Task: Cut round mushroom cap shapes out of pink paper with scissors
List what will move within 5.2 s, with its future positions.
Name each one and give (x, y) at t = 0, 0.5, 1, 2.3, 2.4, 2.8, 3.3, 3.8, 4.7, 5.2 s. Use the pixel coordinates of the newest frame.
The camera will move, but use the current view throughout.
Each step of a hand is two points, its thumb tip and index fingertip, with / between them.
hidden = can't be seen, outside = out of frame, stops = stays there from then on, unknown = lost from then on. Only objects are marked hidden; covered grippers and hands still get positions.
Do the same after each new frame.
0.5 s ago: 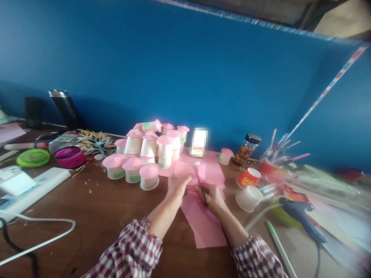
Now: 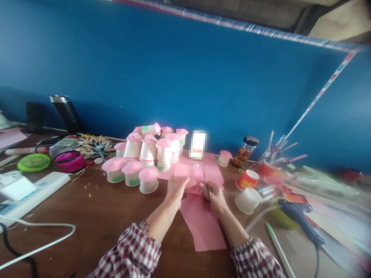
black-handled scissors: (206, 185) (217, 179) (219, 178) (211, 181) (211, 181) (209, 179) (208, 177) (208, 178) stops
small pink paper cap cutout: (181, 171) (177, 161) (185, 168) (198, 176) (198, 176) (200, 178) (200, 181) (199, 178) stops
left hand: (190, 176)/(187, 174) (179, 166)/(176, 165) (187, 171)/(184, 172) (198, 180)/(198, 181) (199, 180)/(198, 181) (201, 181)/(201, 183) unknown
right hand: (200, 183)/(199, 188) (211, 176)/(212, 177) (214, 175)/(216, 172) (210, 183)/(215, 187) (211, 183)/(216, 188) (208, 184)/(212, 187) (206, 183)/(210, 185) (208, 185)/(210, 182) (205, 188)/(203, 183) (204, 190)/(202, 179)

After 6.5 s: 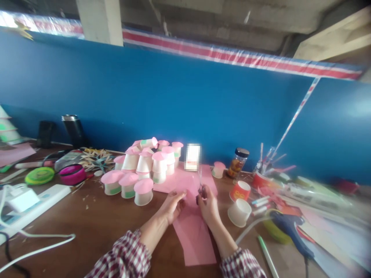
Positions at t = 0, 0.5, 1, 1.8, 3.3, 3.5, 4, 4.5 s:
black-handled scissors: (201, 189) (199, 191) (193, 197) stops
left hand: (187, 191)/(184, 192) (184, 187)/(182, 188) (184, 187)/(182, 188) (183, 186)/(180, 187) stops
right hand: (200, 194)/(199, 187) (197, 192)/(198, 187) (189, 198)/(190, 193) (187, 200)/(185, 196) stops

